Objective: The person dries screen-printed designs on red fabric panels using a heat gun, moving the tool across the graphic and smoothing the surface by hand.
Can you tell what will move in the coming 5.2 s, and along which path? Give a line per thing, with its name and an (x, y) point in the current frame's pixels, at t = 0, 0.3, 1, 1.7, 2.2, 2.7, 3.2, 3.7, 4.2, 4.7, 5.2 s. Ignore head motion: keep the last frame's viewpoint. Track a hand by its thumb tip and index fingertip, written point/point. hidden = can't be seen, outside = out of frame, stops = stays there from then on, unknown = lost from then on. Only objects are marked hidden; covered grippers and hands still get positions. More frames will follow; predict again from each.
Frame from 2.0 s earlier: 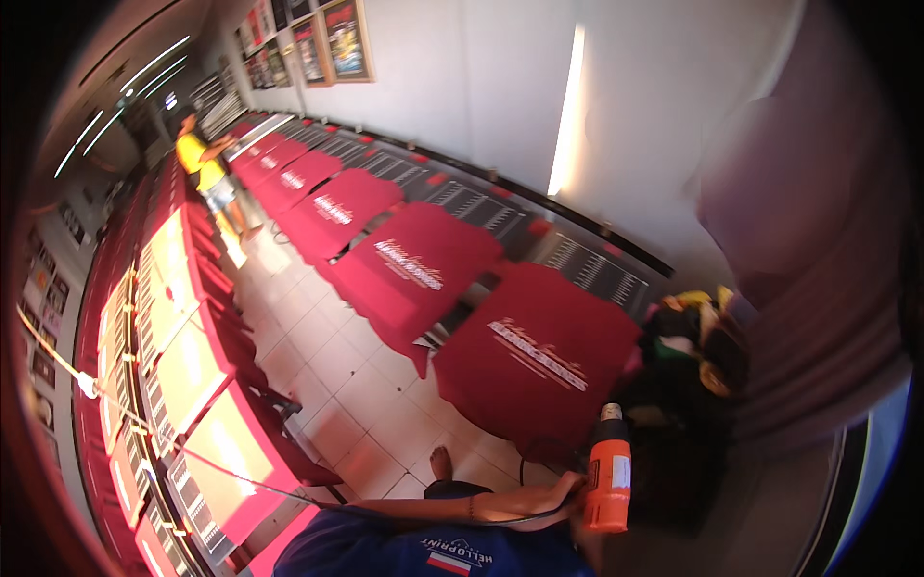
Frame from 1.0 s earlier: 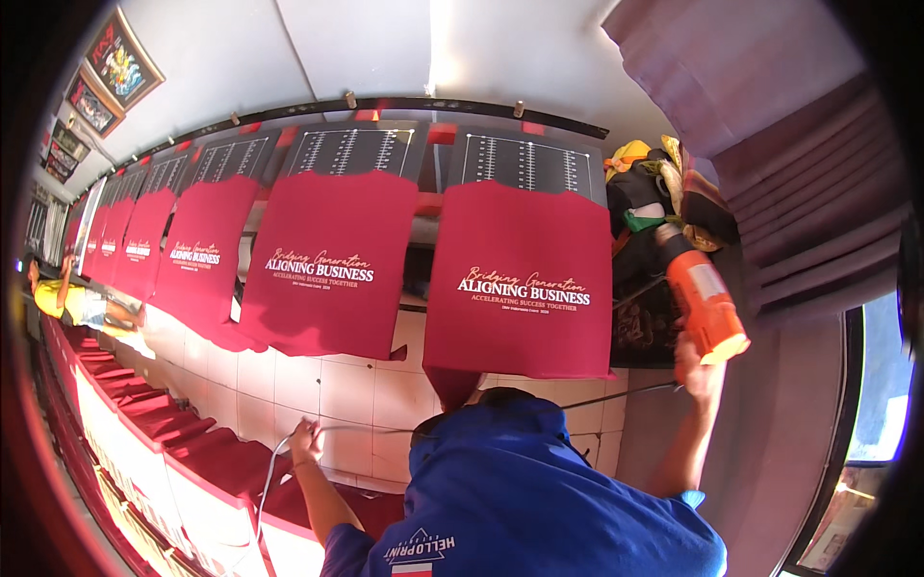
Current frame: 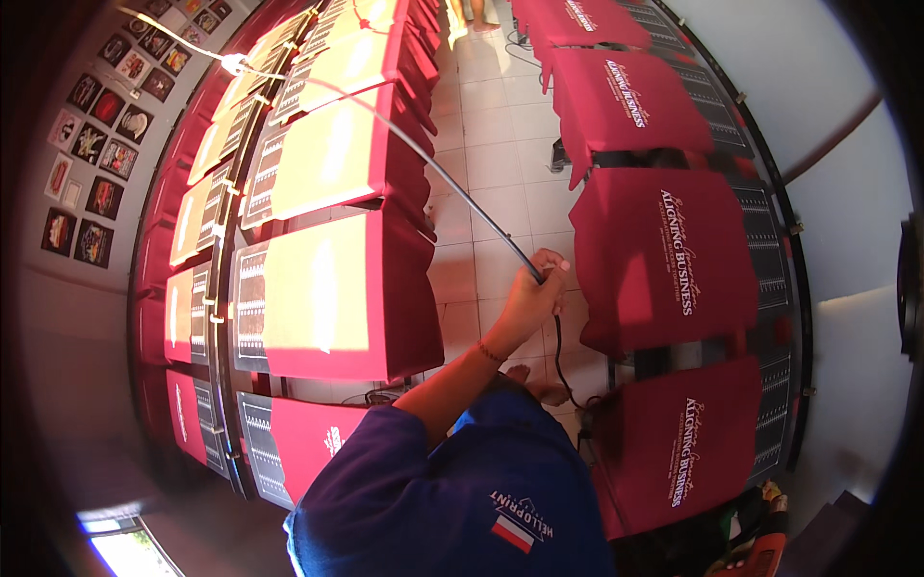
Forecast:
orange heat gun: (762, 555) (754, 554) (723, 561) (700, 544) (699, 540) (703, 536) (707, 527) (713, 524) (715, 516) (717, 509) (719, 496)
black power cord: (531, 268) (519, 251) (584, 246) (568, 229) (579, 236) (575, 237) (578, 239) (577, 240) (577, 241) (575, 237) (568, 212)
left hand: (553, 252)/(554, 263) (534, 248)/(548, 264) (599, 251)/(592, 265) (596, 230)/(582, 241) (606, 238)/(587, 246) (603, 238)/(584, 245) (606, 240)/(590, 247) (603, 238)/(590, 247) (605, 240)/(590, 250) (600, 237)/(587, 245) (595, 212)/(581, 220)
right hand: (750, 506)/(761, 498) (749, 510)/(757, 501) (718, 564)/(720, 552) (699, 539)/(703, 536) (697, 533)/(703, 531) (700, 529)/(708, 526) (703, 521)/(712, 518) (709, 517)/(718, 514) (710, 513)/(719, 508) (714, 503)/(720, 501) (716, 488)/(723, 487)

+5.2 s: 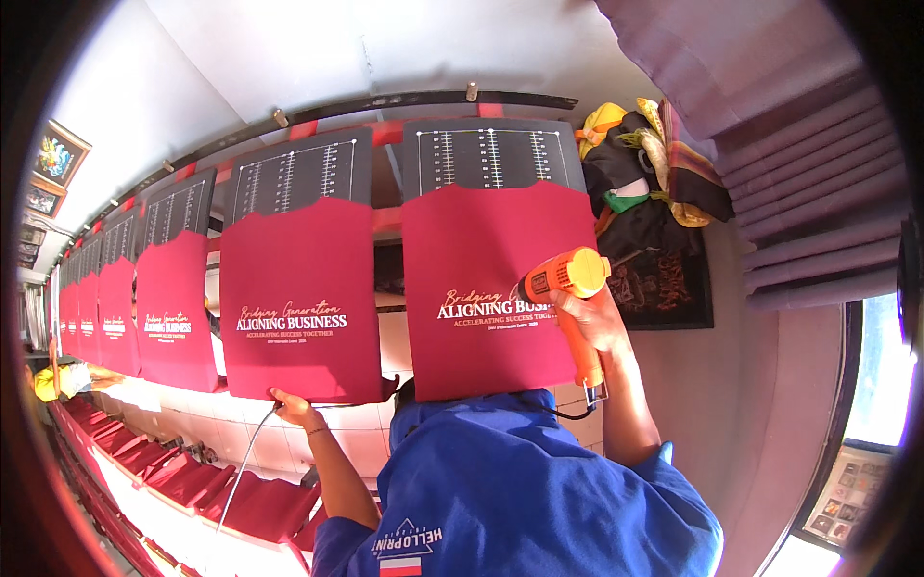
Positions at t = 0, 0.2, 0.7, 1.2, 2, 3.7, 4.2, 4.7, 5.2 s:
orange heat gun: (567, 281) (559, 285) (559, 274) (554, 280) (532, 284) (509, 283) (507, 289) (487, 293) (482, 294)
right hand: (551, 296)/(558, 269) (543, 297)/(551, 271) (540, 285)/(551, 261) (531, 297)/(543, 268) (514, 299)/(524, 275) (490, 303)/(499, 278) (488, 309)/(497, 282) (470, 314)/(477, 288) (465, 311)/(472, 286)

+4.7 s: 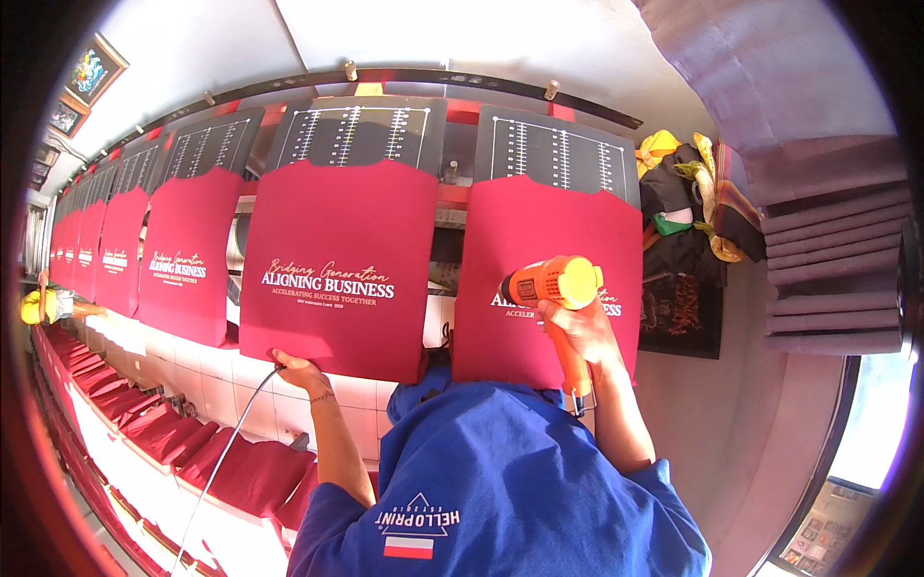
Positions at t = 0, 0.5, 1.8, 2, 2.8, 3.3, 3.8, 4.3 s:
orange heat gun: (559, 287) (555, 287) (557, 306) (560, 305) (583, 306) (591, 308) (609, 309) (619, 312)
black power cord: (277, 369) (277, 370) (276, 367) (276, 367) (333, 385) (334, 377) (348, 390) (388, 437)
left hand: (273, 349)/(281, 343) (273, 350)/(280, 344) (272, 347)/(281, 343) (271, 346)/(281, 343) (329, 368)/(343, 367) (331, 355)/(340, 355) (367, 384)/(369, 378) (475, 326)/(482, 305)
right hand: (540, 305)/(546, 281) (538, 301)/(544, 278) (541, 327)/(547, 305) (542, 323)/(549, 302) (567, 322)/(569, 298) (580, 325)/(580, 301) (592, 326)/(597, 301) (603, 325)/(612, 302)

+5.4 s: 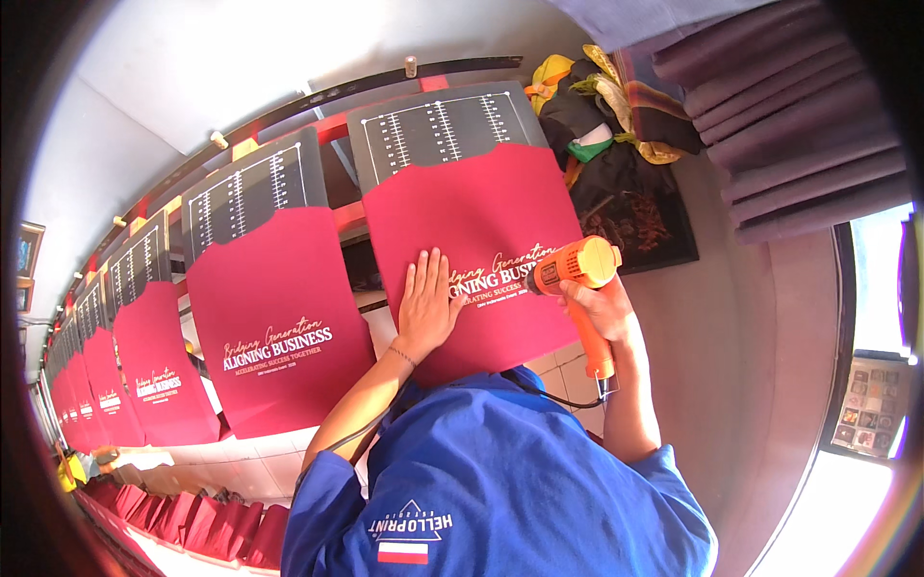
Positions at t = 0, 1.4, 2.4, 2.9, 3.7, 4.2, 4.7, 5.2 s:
orange heat gun: (577, 271) (596, 269) (601, 263) (553, 253) (322, 328) (317, 331) (313, 332) (308, 333)
black power cord: (361, 431) (298, 509) (319, 535) (330, 548) (245, 490) (255, 475) stops
left hand: (461, 297)/(441, 258) (455, 331)/(438, 292) (467, 348)/(453, 313) (472, 355)/(459, 317) (269, 404)/(274, 397) (174, 416)/(174, 411) (181, 420)/(176, 418) (182, 419)/(177, 419)
right hand: (563, 285)/(573, 261) (580, 279)/(591, 257) (586, 270)/(595, 249) (538, 266)/(545, 242) (305, 347)/(328, 315) (298, 342)/(320, 315) (297, 346)/(315, 320) (291, 347)/(309, 321)

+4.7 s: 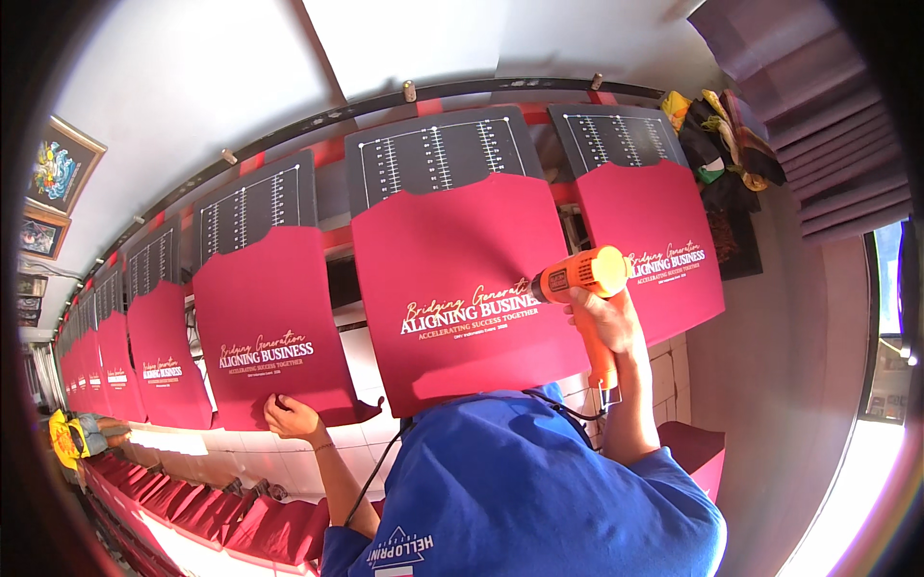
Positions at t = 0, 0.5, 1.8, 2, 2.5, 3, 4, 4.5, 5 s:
orange heat gun: (585, 280) (580, 280) (549, 281) (546, 283) (539, 280) (522, 284) (515, 272) (491, 294) (485, 298)
black power cord: (381, 462) (381, 465) (382, 469) (382, 471) (382, 472) (382, 473) (382, 472) (349, 475) (327, 462)
right hand: (573, 292)/(578, 271) (565, 293)/(572, 272) (537, 299)/(544, 271) (533, 300)/(540, 272) (522, 299)/(530, 269) (511, 307)/(516, 277) (500, 288)/(506, 259) (474, 314)/(486, 285) (466, 320)/(481, 290)

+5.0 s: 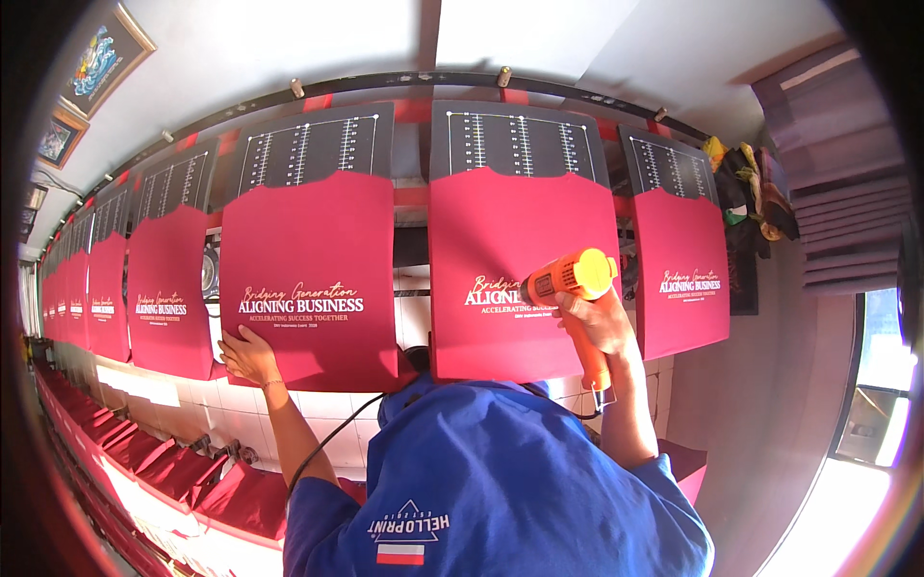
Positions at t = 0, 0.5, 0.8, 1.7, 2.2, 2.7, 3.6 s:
orange heat gun: (572, 281) (570, 278) (572, 278) (544, 282) (541, 272) (536, 272) (524, 271)
right hand: (555, 298)/(564, 274) (556, 291)/(565, 268) (553, 295)/(562, 273) (533, 296)/(539, 269) (529, 287)/(537, 263) (523, 286)/(531, 265) (507, 294)/(516, 269)

